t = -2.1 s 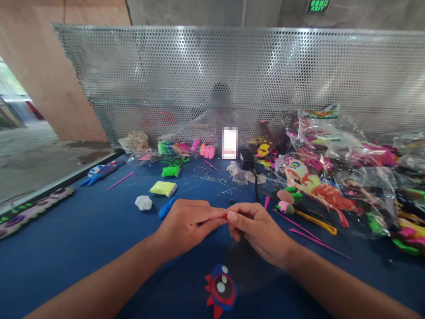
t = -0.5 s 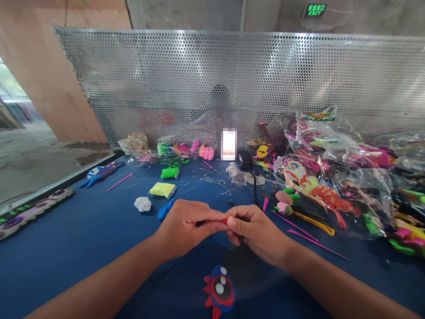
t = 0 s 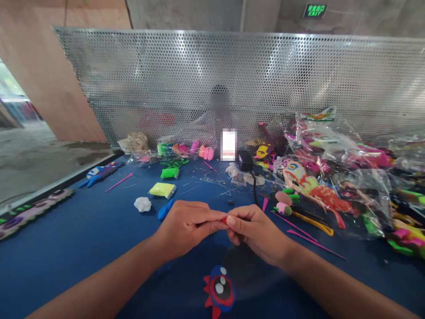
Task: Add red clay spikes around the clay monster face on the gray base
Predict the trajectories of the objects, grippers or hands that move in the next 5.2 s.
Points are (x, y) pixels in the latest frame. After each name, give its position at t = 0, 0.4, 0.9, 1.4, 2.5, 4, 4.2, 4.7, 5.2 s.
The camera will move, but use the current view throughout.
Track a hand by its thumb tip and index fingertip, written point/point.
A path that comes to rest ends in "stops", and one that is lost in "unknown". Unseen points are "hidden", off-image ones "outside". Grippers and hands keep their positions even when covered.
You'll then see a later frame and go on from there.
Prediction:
red clay spike: (224, 221) (225, 221) (224, 219) (224, 215) (226, 218) (213, 270) stops
left hand: (222, 224)/(231, 218) (224, 226)/(233, 219) (223, 223)/(231, 217) (220, 217)/(229, 213) (221, 222)/(229, 215) (210, 271)/(214, 272) (212, 271)/(213, 273) (211, 272)/(215, 273) (213, 264)/(215, 266)
right hand: (226, 220)/(226, 234) (226, 221)/(226, 231) (228, 219)/(224, 227) (227, 213)/(225, 225) (229, 214)/(232, 227) (236, 318)/(217, 276) outside/(217, 277) outside/(219, 277) outside/(221, 274)

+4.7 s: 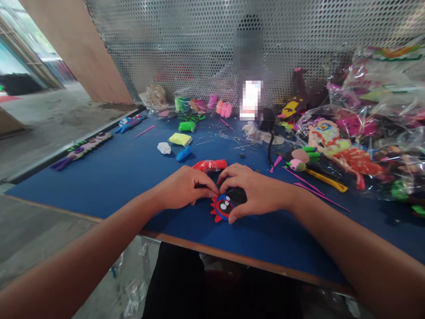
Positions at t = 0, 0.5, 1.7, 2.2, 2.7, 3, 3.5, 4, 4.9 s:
red clay block in plastic wrapper: (210, 165) (210, 165) (210, 165) (210, 165) (216, 162) (232, 141) (234, 150) (230, 151) (229, 152)
left hand: (214, 195)/(218, 197) (217, 189)/(219, 193) (226, 195)/(208, 201) (210, 182)/(198, 192) (215, 168)/(215, 166) (227, 145)/(237, 139) (236, 156)/(239, 147) (231, 158)/(236, 145) (233, 160)/(238, 147)
right hand: (230, 223)/(220, 199) (230, 222)/(222, 198) (231, 222)/(224, 198) (232, 222)/(224, 198) (228, 224)/(218, 201) (240, 156)/(237, 145) (239, 151)/(240, 145) (238, 154)/(233, 149) (238, 154)/(236, 145)

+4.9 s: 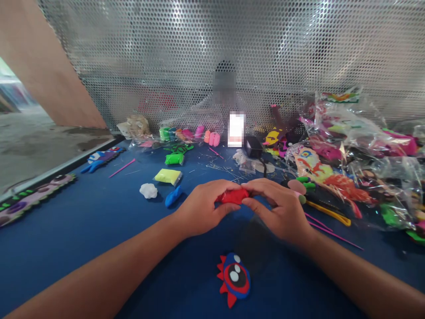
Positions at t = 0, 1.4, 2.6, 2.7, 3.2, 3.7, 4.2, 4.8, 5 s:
red clay block in plastic wrapper: (233, 197) (220, 202) (231, 201) (232, 201) (228, 198) (225, 210) (228, 212) (225, 212) (220, 210)
small pinch of red clay: hidden hidden hidden hidden (254, 183) (241, 195) (240, 200) (250, 187) (250, 188)
left hand: (240, 208)/(242, 191) (230, 201)/(232, 189) (236, 207)/(241, 197) (238, 209)/(241, 199) (235, 206)/(235, 195) (238, 202)/(241, 190) (235, 201)/(241, 205) (223, 203)/(227, 210) (225, 215)/(227, 217)
right hand: (245, 201)/(242, 191) (247, 193)/(239, 188) (242, 196)/(236, 197) (243, 195)/(238, 199) (257, 179)/(252, 187) (245, 194)/(248, 188) (240, 201)/(245, 198) (252, 183)/(256, 181) (251, 184)/(252, 183)

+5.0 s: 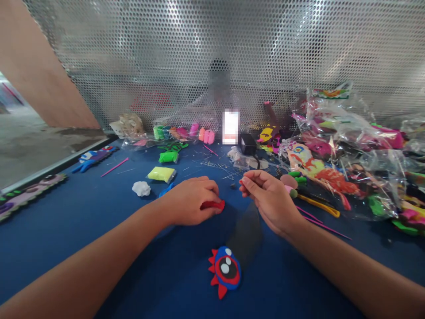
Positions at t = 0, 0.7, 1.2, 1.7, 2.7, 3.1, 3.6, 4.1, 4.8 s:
small pinch of red clay: (241, 183) (230, 202) (232, 197) (229, 197) (232, 188) (222, 184) (220, 186) hidden hidden
left hand: (218, 209)/(219, 212) (234, 205)/(239, 204) (231, 199)/(237, 199) (235, 204)/(233, 200) (227, 190)/(231, 189) (220, 185)/(224, 186) (218, 187)/(223, 189) (216, 189)/(221, 191) (218, 190)/(222, 191)
right hand: (242, 179)/(244, 177) (229, 202)/(233, 194) (232, 195)/(238, 194) (230, 199)/(233, 208) (236, 186)/(232, 198) (219, 205)/(217, 207) (220, 202)/(217, 204) (221, 204)/(223, 205) (234, 185)/(230, 189)

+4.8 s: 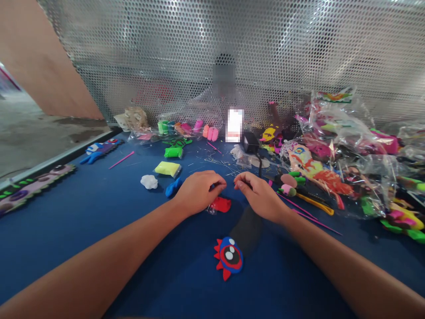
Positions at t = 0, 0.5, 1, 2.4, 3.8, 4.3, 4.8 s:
small pinch of red clay: hidden (234, 183) (232, 187) (237, 191) (232, 182) (233, 184) (227, 179)
left hand: (224, 186)/(227, 187) (231, 187)/(236, 186) (230, 188)/(236, 188) (234, 194)/(242, 191) (230, 185)/(232, 183) (232, 186)/(232, 185) (226, 181)/(226, 181)
right hand: (239, 182)/(234, 185) (235, 184)/(230, 187) (234, 188)/(230, 191) (237, 191)/(237, 199) unknown

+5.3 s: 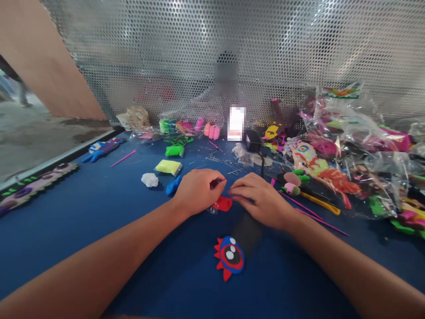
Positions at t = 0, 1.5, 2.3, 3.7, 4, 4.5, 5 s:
red clay block in plastic wrapper: (222, 204) (222, 204) (224, 208) hidden hidden hidden (218, 191)
small pinch of red clay: hidden (235, 187) (247, 178) (243, 208) (240, 197) (240, 187) (239, 185)
left hand: (225, 183)/(225, 184) (232, 190)/(237, 187) (234, 220)/(239, 191) (246, 208)/(251, 206) (241, 199)/(243, 197) (240, 193)/(244, 189) (237, 189)/(240, 184)
right hand: (238, 196)/(229, 200) (237, 190)/(232, 194) (250, 175)/(247, 182) (242, 215)/(247, 210) (238, 199)/(236, 200) (238, 187)/(245, 203) (242, 185)/(242, 200)

